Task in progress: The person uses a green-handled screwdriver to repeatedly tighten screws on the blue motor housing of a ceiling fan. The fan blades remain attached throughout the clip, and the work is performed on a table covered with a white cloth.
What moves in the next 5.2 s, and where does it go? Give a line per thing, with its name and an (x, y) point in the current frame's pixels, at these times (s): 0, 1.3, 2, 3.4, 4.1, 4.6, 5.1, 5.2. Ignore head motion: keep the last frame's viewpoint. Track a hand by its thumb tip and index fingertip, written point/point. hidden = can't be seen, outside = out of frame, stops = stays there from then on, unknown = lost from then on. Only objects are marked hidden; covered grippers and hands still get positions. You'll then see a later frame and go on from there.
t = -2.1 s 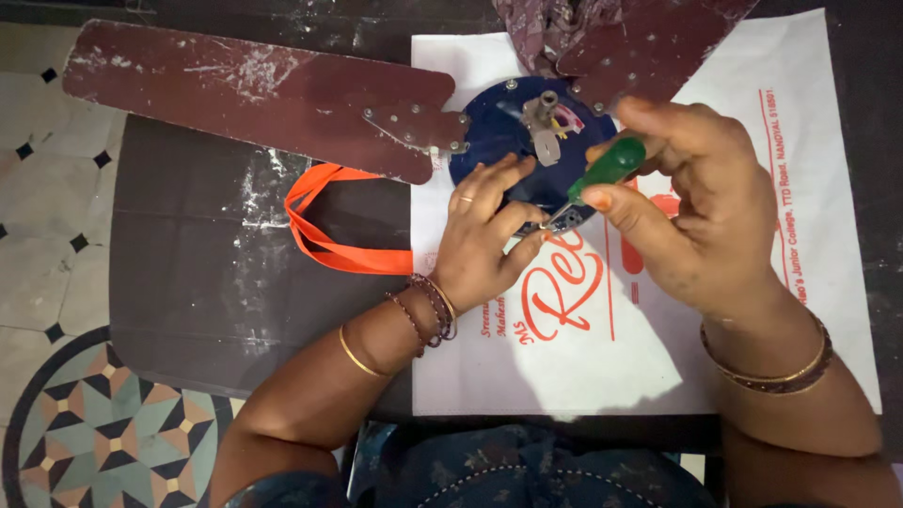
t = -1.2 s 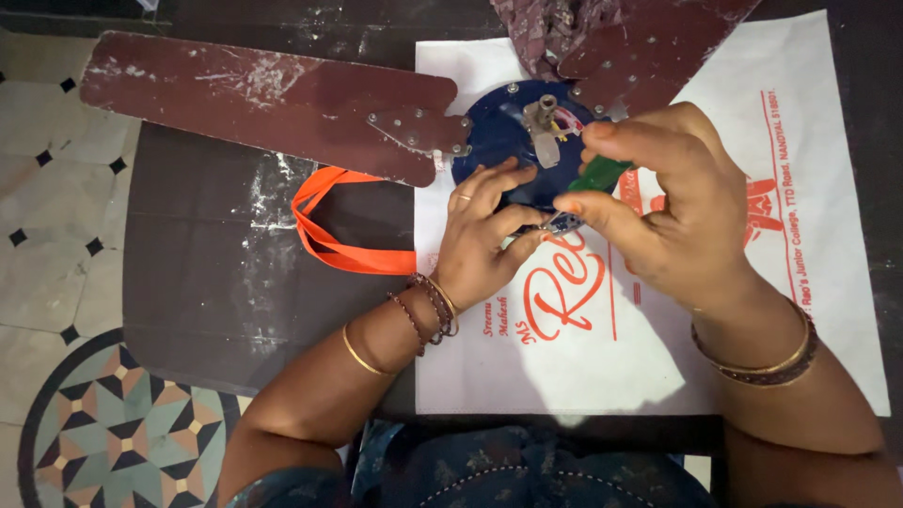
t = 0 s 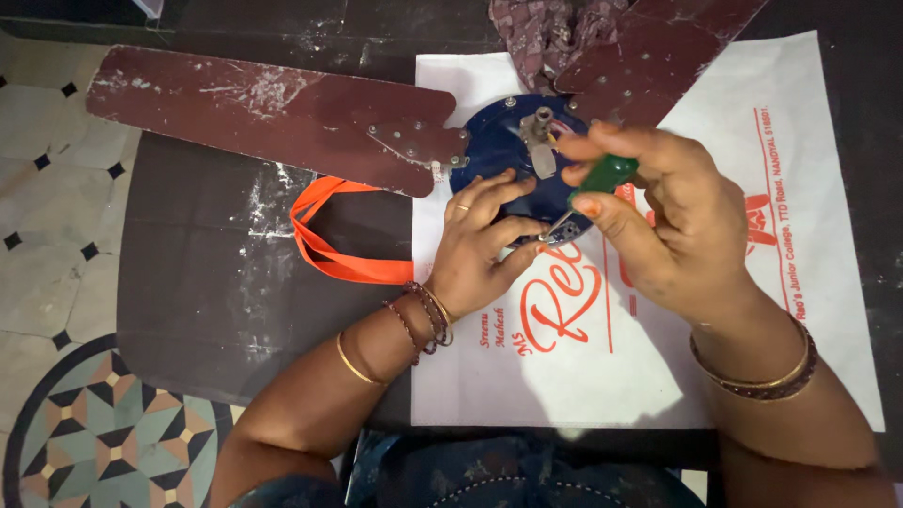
green-handled screwdriver: (593, 188) (445, 286) (474, 259) (610, 146) (633, 205) (615, 224) stops
left hand: (540, 249)/(542, 231) (533, 239)/(530, 194) (532, 243)/(538, 216) (519, 256)/(530, 222) (524, 239)/(524, 226) (523, 239)/(558, 222) (527, 259)/(562, 225) (525, 267)/(566, 227)
right hand: (586, 203)/(610, 136) (472, 281)/(459, 246) (514, 271)/(510, 250) (610, 168)/(615, 90) (634, 183)/(635, 129) (612, 211)/(616, 164) stops

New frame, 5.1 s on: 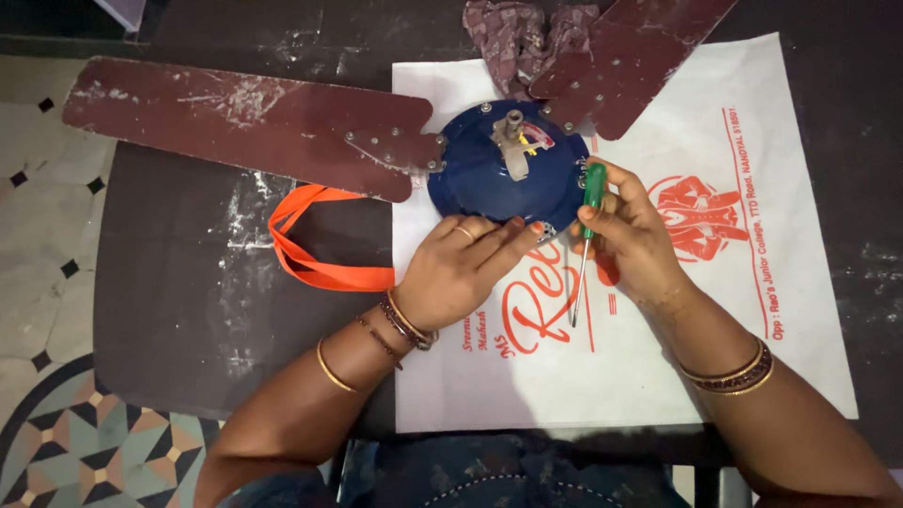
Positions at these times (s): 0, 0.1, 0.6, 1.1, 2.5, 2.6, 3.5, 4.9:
green-handled screwdriver: (590, 223) (592, 224) (588, 224) (588, 223) (583, 180) (581, 183) (554, 193) (552, 185)
left hand: (504, 257)/(537, 222) (503, 265)/(540, 224) (501, 252)/(534, 222) (511, 252)/(523, 217) (513, 248)/(511, 238) (515, 249)/(509, 237) (513, 244)/(505, 232) (517, 244)/(509, 240)
right hand: (584, 208)/(589, 164) (585, 210)/(591, 165) (583, 210)/(587, 164) (580, 210)/(585, 165) (566, 191)/(628, 128) (565, 195)/(623, 127) (528, 229)/(589, 146) (550, 181)/(580, 125)

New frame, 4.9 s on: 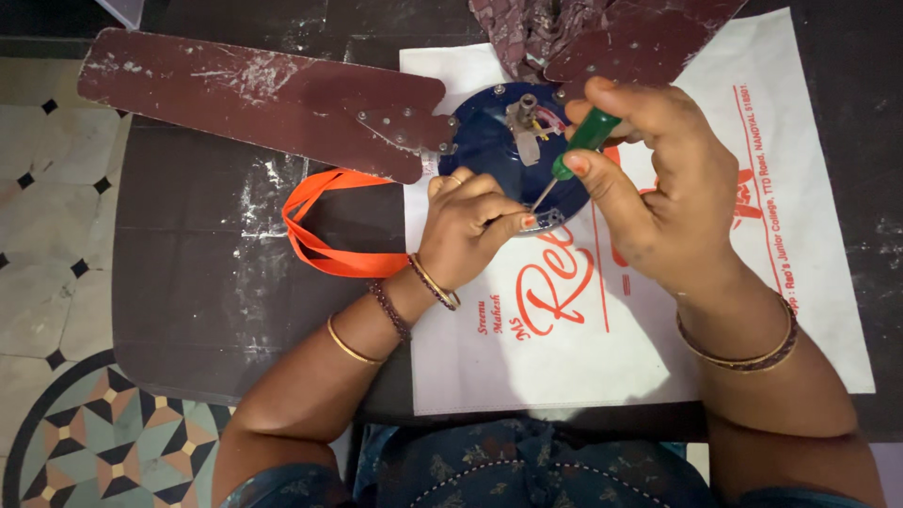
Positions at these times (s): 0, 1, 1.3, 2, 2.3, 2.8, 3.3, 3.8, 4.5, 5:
green-handled screwdriver: (574, 155) (575, 154) (576, 155) (583, 158) (594, 164) (585, 161) (587, 163) (586, 164) (584, 152) (588, 161)
right hand: (571, 152)/(604, 92) (555, 163)/(590, 102) (562, 159)/(596, 100) (580, 161)/(613, 103) (585, 166)/(622, 112) (576, 168)/(613, 112) (573, 168)/(622, 116) (570, 174)/(621, 128) (584, 156)/(597, 87) (576, 173)/(587, 103)

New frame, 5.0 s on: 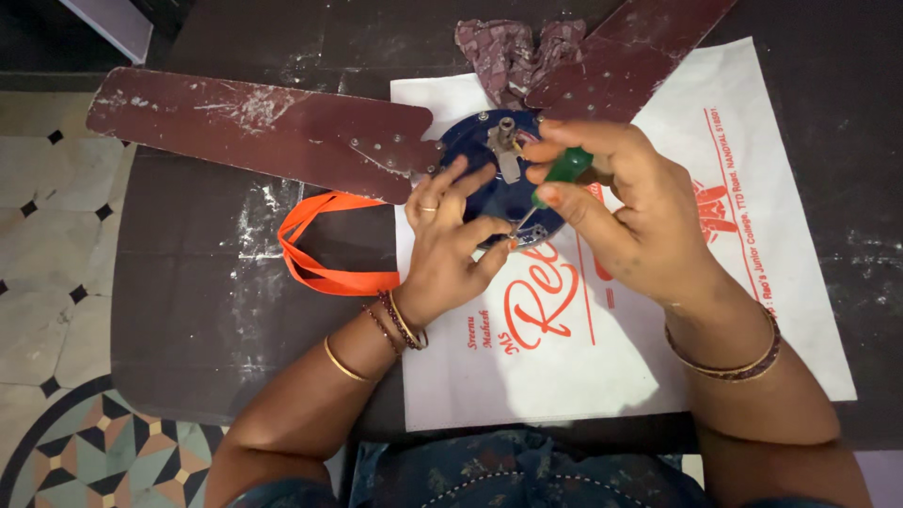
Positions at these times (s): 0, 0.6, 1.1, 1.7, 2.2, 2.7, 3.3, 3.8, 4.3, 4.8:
green-handled screwdriver: (556, 181) (541, 181) (530, 193) (550, 189) (559, 191) (572, 182) (568, 173) (567, 172) (555, 175) (547, 185)
right hand: (546, 192)/(551, 129) (535, 193)/(551, 125) (516, 219)/(538, 147) (530, 207)/(538, 132) (544, 202)/(559, 140) (553, 200)/(570, 136) (550, 192)/(565, 130) (550, 188)/(569, 129) (535, 197)/(543, 133) (545, 196)/(541, 133)

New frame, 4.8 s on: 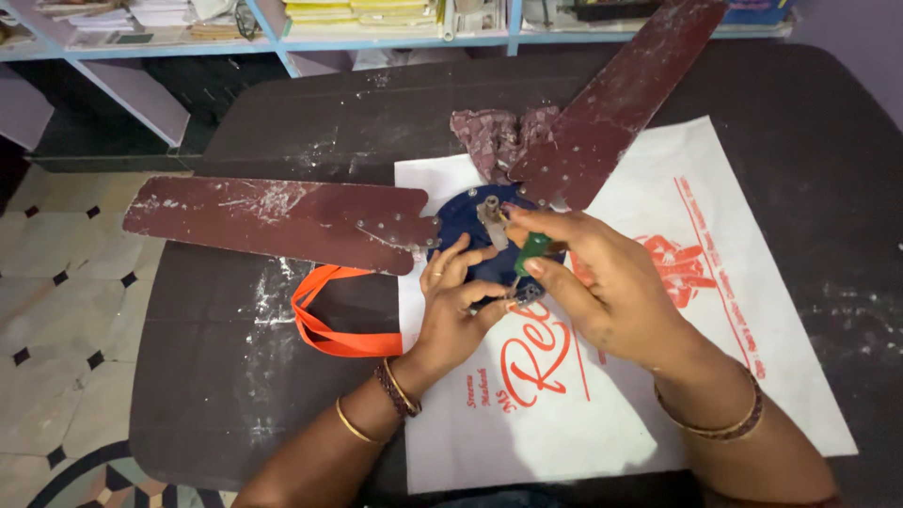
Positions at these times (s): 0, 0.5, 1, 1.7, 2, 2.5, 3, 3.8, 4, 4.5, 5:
right hand: (529, 267)/(521, 216) (528, 262)/(518, 209) (527, 265)/(517, 214) (517, 263)/(511, 228) (528, 260)/(528, 211) (512, 278)/(526, 230) (517, 276)/(522, 228) (514, 269)/(514, 217) (507, 269)/(526, 218) (519, 277)/(504, 235) (515, 258)/(521, 218)

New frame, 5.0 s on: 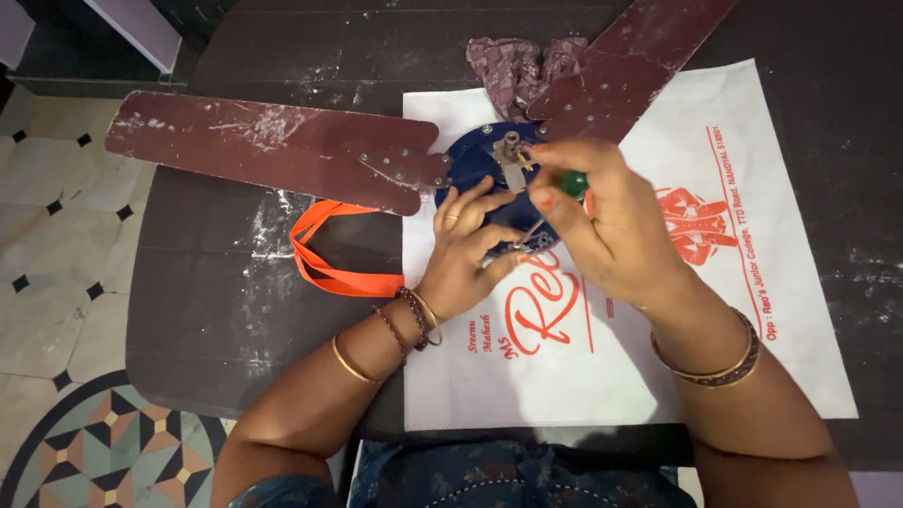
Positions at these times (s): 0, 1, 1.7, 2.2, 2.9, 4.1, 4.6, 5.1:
green-handled screwdriver: (560, 195) (529, 207) (547, 191) (545, 186) (566, 170) (539, 188) (543, 179) (545, 181)
right hand: (534, 196)/(544, 150) (526, 222)/(517, 167) (520, 209)/(534, 145) (539, 193)/(538, 138) (549, 176)/(579, 114) (524, 199)/(533, 138) (548, 188)/(554, 119) (530, 195)/(544, 133)

